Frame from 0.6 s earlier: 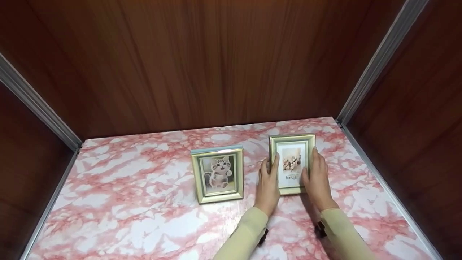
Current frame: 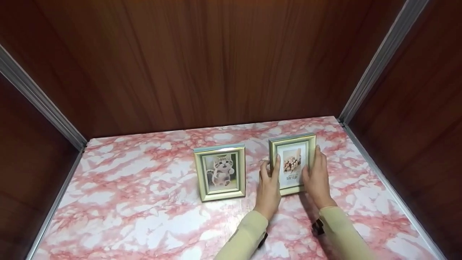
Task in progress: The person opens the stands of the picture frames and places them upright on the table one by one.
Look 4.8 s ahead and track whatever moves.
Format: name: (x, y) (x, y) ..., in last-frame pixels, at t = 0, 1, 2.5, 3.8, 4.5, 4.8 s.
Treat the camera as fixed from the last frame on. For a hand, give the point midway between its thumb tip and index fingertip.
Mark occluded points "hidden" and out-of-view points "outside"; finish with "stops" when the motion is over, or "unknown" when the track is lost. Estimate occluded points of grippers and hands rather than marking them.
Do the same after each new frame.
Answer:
gold picture frame with flower print: (292, 165) (294, 170) (303, 178) stops
left hand: (280, 168) (290, 180) (296, 186) (291, 186) (293, 186) (288, 183)

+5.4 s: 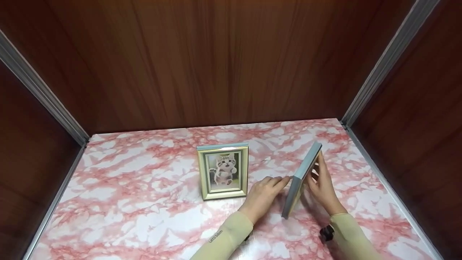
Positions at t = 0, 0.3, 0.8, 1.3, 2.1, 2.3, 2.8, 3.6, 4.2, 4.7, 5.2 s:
gold picture frame with flower print: (302, 180) (301, 178) (300, 177) (297, 177) (297, 178) (297, 177) (295, 174) (288, 169) (284, 168) stops
left hand: (288, 181) (284, 180) (282, 179) (270, 180) (281, 188) (283, 189) (284, 184) (275, 167) (271, 162) (270, 162) (270, 167)
right hand: (315, 158) (315, 159) (317, 160) (314, 160) (313, 159) (312, 159) (308, 162) (310, 163) (307, 164) (308, 166) (308, 168)

